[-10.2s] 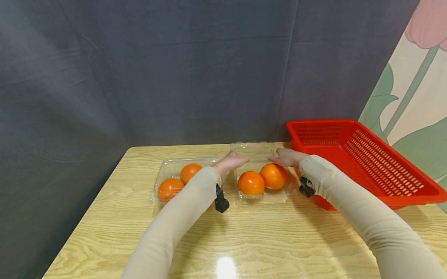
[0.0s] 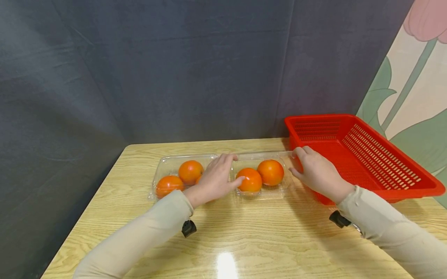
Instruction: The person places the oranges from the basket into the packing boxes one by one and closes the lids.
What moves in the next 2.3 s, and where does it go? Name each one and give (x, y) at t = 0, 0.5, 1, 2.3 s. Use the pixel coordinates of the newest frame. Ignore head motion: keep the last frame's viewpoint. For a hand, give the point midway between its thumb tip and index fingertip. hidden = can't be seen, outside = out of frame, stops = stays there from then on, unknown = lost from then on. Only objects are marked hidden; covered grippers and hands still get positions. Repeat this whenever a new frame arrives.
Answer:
left hand: (246, 169) (246, 174) (245, 179) (244, 194)
right hand: (298, 165) (298, 169) (298, 176) (300, 192)

